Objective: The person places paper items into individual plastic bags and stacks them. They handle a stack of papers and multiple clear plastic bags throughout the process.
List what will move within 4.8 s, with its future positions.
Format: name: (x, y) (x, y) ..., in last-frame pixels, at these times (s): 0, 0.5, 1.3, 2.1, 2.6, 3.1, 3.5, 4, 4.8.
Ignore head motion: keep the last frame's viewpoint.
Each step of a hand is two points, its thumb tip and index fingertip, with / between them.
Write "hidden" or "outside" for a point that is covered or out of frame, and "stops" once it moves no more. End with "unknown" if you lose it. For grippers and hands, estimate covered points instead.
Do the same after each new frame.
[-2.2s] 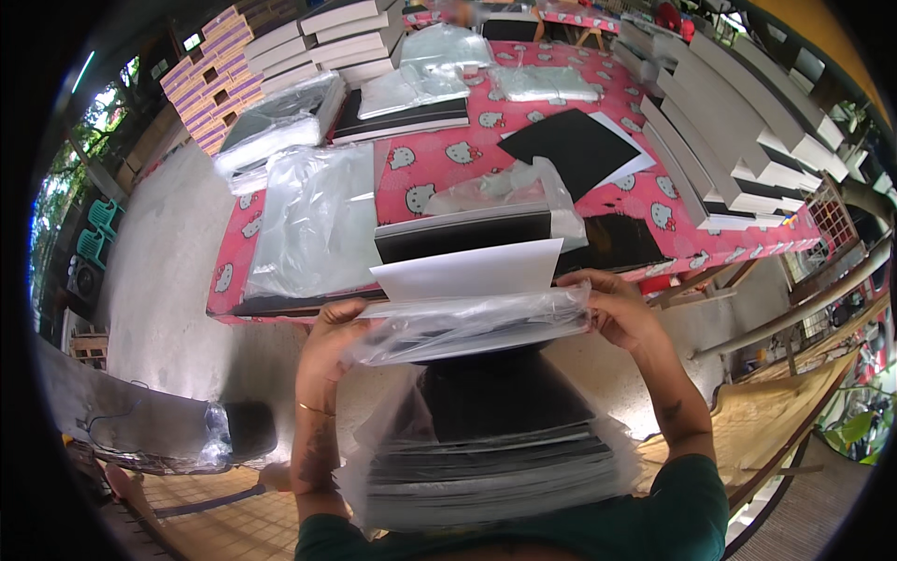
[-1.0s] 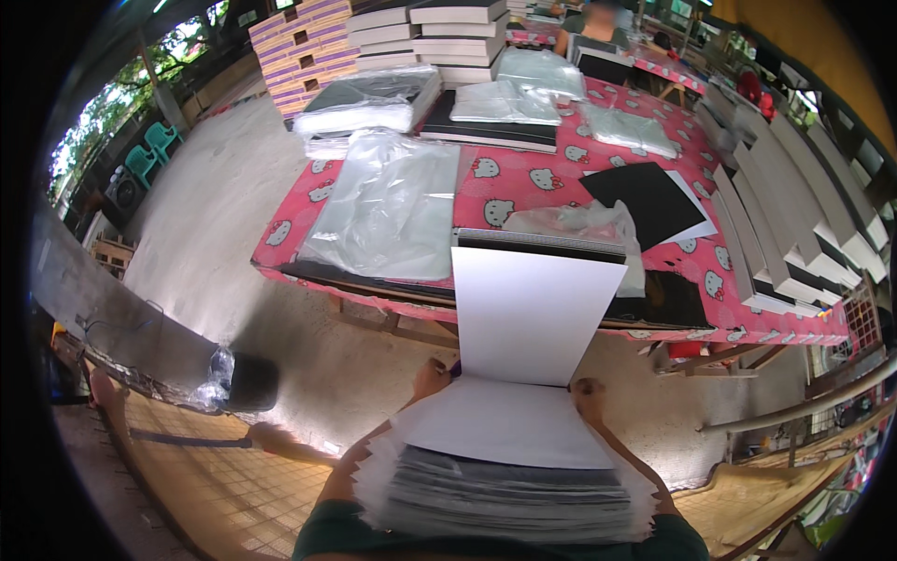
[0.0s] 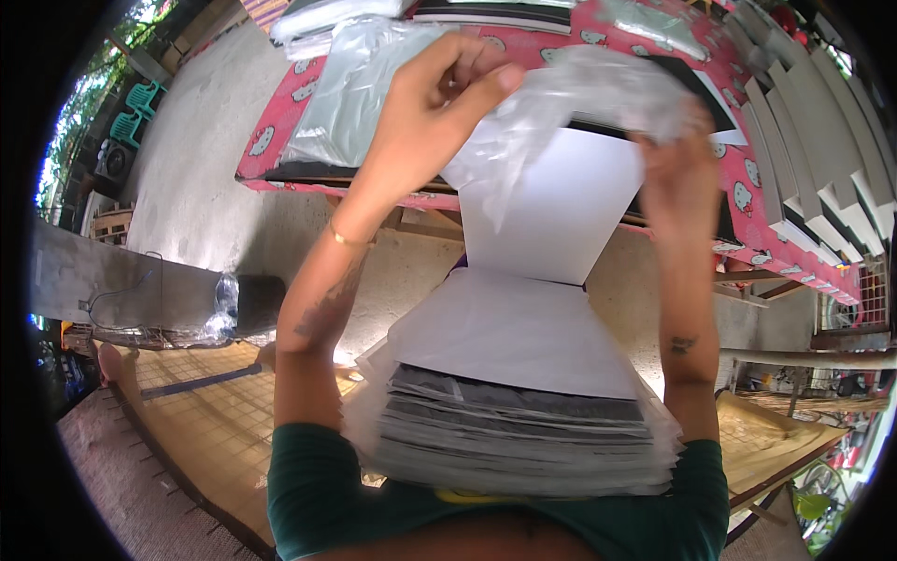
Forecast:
clear plastic bag: (568, 112) (668, 172) (639, 10) outside (704, 80) (715, 42) (880, 242) (714, 169) (610, 148)
left hand: (500, 89)/(491, 88) (455, 273)/(457, 281) (532, 18)/(515, 3) (557, 69)/(533, 73) (528, 77)/(511, 70) (497, 86)/(494, 75) (502, 224)/(490, 201) (442, 126)/(475, 144) (427, 151)/(431, 117)
right hand: (690, 122)/(684, 100) (807, 188)/(790, 156) (655, 81)/(618, 61) (614, 119)/(610, 78) (666, 109)/(657, 70) (712, 126)/(721, 122) (764, 207)/(730, 182) (650, 250)/(640, 263) (656, 188)/(657, 162)

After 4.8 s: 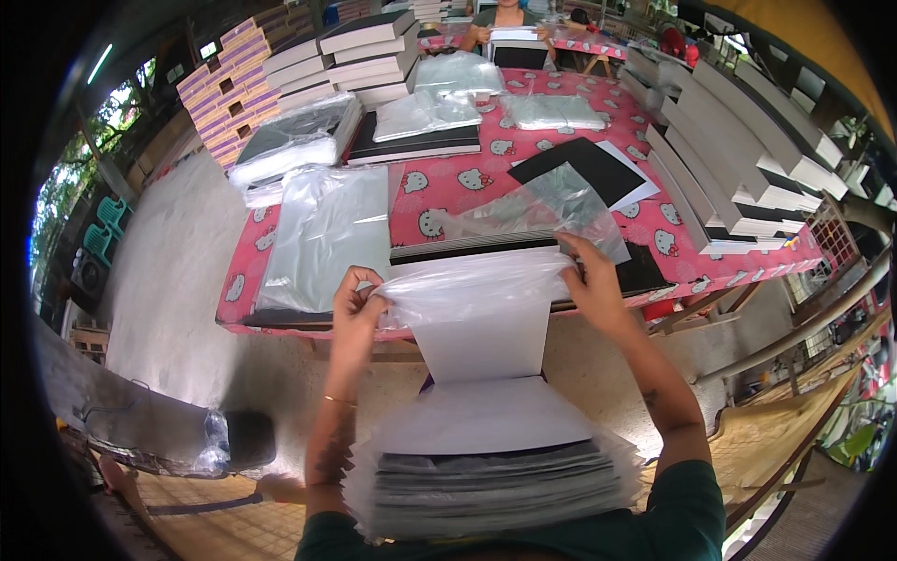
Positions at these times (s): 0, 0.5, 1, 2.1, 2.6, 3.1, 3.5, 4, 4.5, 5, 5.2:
clear plastic bag: (474, 288) (478, 352) (490, 425) (494, 417) (494, 417) hidden hidden hidden hidden hidden hidden
black and white paper set: (479, 320) (478, 363) (489, 426) (489, 414) stops
clear plastic bag: (544, 210) (544, 210) (544, 210) (544, 210) (540, 199) (565, 146) (492, 222) (473, 259) (472, 182) (486, 283) (521, 290)
left hand: (377, 297)/(375, 269) (384, 346)/(397, 333) (416, 391)/(419, 385) (417, 393)/(415, 393) (334, 249)/(339, 249) (200, 201)/(192, 201) (448, 236)/(450, 233) (419, 252)/(418, 251) (405, 206)/(383, 206) (378, 258)/(407, 252) (440, 318)/(447, 327)
right hand: (566, 278)/(560, 256) (568, 341)/(553, 337) (548, 377)/(548, 374) (566, 336)/(567, 336) (548, 156)/(549, 153) (688, 137)/(674, 134) (492, 233)/(484, 229) (534, 247)/(520, 212) (555, 200)/(591, 192) (580, 302)/(562, 302) (598, 251)/(578, 256)

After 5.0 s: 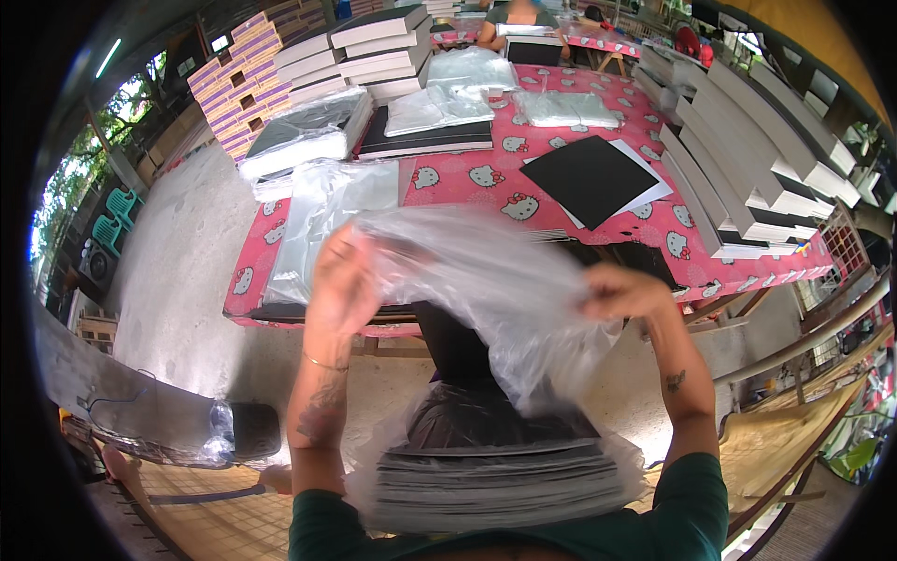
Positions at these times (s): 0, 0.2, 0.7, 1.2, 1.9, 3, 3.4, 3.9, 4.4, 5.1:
clear plastic bag: (491, 288) (528, 293) (472, 311) (488, 319) (506, 401) (487, 409) stops
black and white paper set: (462, 337) (462, 337) (462, 337) (490, 336) (504, 401) (487, 409) stops
clear plastic bag: hidden hidden hidden hidden hidden (458, 289) (476, 303) (496, 276) (520, 317) (481, 282)
black and white paper set: hidden hidden hidden (478, 348) (478, 348) (478, 348) (478, 348) (478, 348) (478, 348) (488, 331)
left hand: (380, 258)/(410, 252) (444, 319)/(452, 327) (373, 307)/(372, 304) (391, 311)/(396, 296) (428, 374)/(424, 372) (404, 247)/(398, 256) (414, 328)/(431, 317) (410, 298)/(418, 290) (429, 332)/(439, 342) (389, 273)/(388, 269)
right hand: (588, 305)/(570, 304) (608, 253)/(587, 257) (591, 317)/(570, 303) (585, 307)/(577, 299) (555, 362)/(559, 360) (532, 260)/(522, 247) (549, 284)/(536, 262) (626, 252)/(603, 257) (628, 275)/(623, 290) (578, 267)/(570, 247)

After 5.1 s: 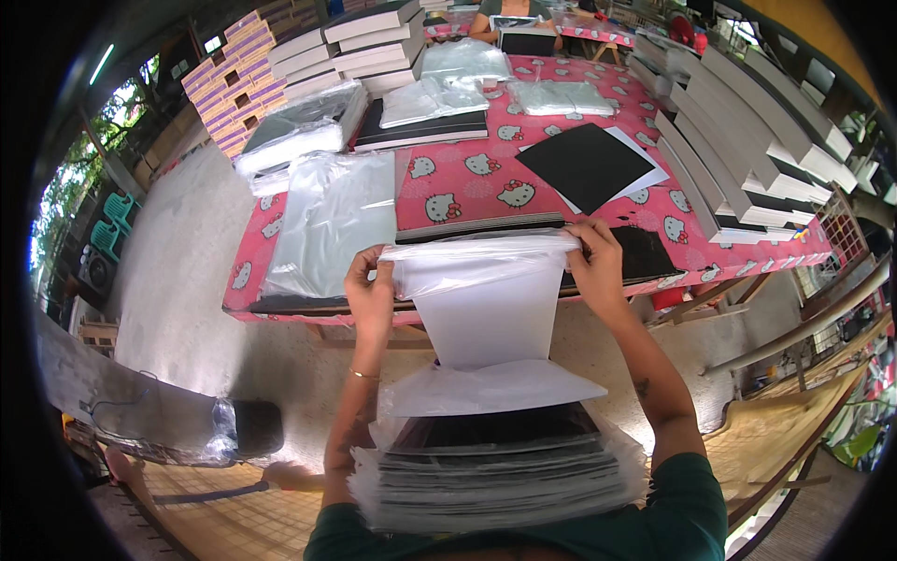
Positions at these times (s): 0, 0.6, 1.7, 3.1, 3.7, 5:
clear plastic bag: (479, 264) (493, 401) (489, 410) (496, 410) hidden hidden
black and white paper set: (486, 309) (492, 400) (481, 407) (490, 412) stops
clear plastic bag: hidden hidden hidden (336, 227) (436, 261) (507, 221)
left hand: (388, 258)/(387, 254) (426, 380)/(432, 378) (453, 434)/(445, 417) (345, 230)/(345, 233) (427, 268)/(422, 267) (455, 236)/(456, 245)
right hand: (575, 249)/(567, 229) (563, 366)/(559, 361) (616, 399)/(568, 404) (476, 323)/(465, 325) (457, 249)/(441, 246) (492, 243)/(491, 223)

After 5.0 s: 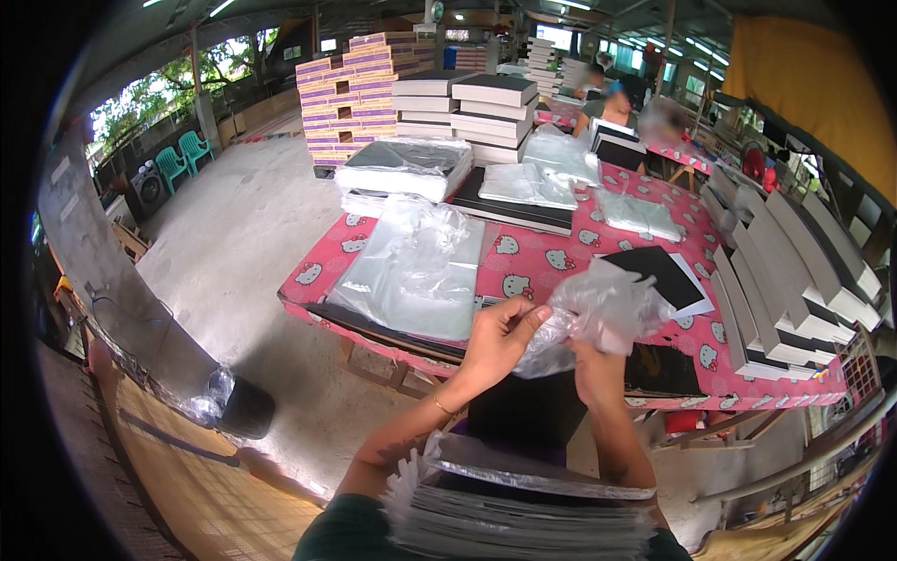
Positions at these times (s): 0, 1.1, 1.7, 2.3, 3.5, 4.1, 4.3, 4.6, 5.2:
clear plastic bag: (589, 316) (536, 363) (549, 323) (537, 373) (593, 382) (566, 344) (573, 371) (527, 451) (516, 468)
black and white paper set: (530, 400) (530, 400) (530, 400) (530, 400) (530, 400) (554, 378) (560, 391) (524, 453) (517, 469)
left hand: (545, 316)/(541, 323) (498, 334)/(489, 329) (492, 328)/(497, 318) (485, 334)/(509, 343) (484, 380)/(493, 375) (483, 322)/(484, 304) (467, 343)/(468, 348) (453, 417)/(457, 415) (421, 341)/(420, 324)
right hand: (572, 330)/(575, 313) (594, 363)/(593, 334) (630, 343)/(644, 337) (601, 420)/(589, 408) (656, 381)/(640, 389) (633, 368)/(632, 342) (628, 386)/(623, 377) (572, 449)/(567, 447) (620, 405)/(620, 402)

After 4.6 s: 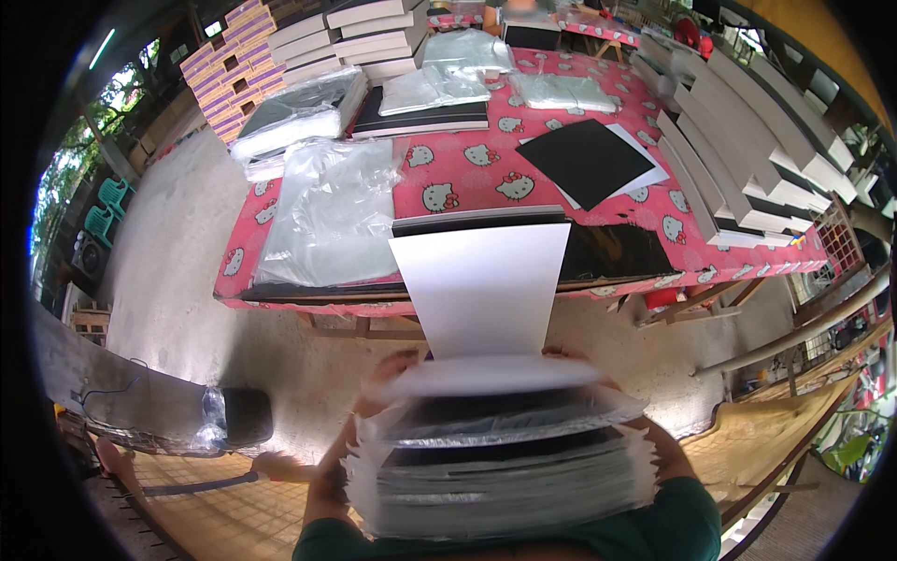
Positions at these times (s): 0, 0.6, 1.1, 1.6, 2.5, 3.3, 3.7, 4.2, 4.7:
clear plastic bag: (491, 379) (485, 400) (485, 400) hidden hidden hidden hidden hidden hidden
black and white paper set: (491, 379) (488, 399) (488, 399) (488, 399) (488, 399) (488, 399) (488, 399) (488, 399) hidden
clear plastic bag: hidden hidden (321, 214) (403, 242) (466, 265) (520, 300) (478, 284) (477, 285) (482, 398)
black and white paper set: (484, 288) (484, 288) (484, 288) (484, 288) (484, 288) (484, 288) (484, 288) (483, 311) (482, 398)
left hand: (411, 357)/(416, 352) (346, 292)/(338, 275) (331, 224)/(330, 218) (386, 175)/(369, 193) (403, 261)/(401, 250) (415, 317)/(419, 313) (372, 293)/(376, 278) (370, 268)/(373, 253) (412, 374)/(419, 369)
right hand: (545, 356)/(539, 353) (583, 298)/(582, 294) (454, 303)/(444, 304) (458, 209)/(441, 200) (543, 255)/(539, 245) (587, 271)/(571, 268) (585, 272)/(570, 256) (580, 260)/(574, 260) (551, 351)/(544, 347)

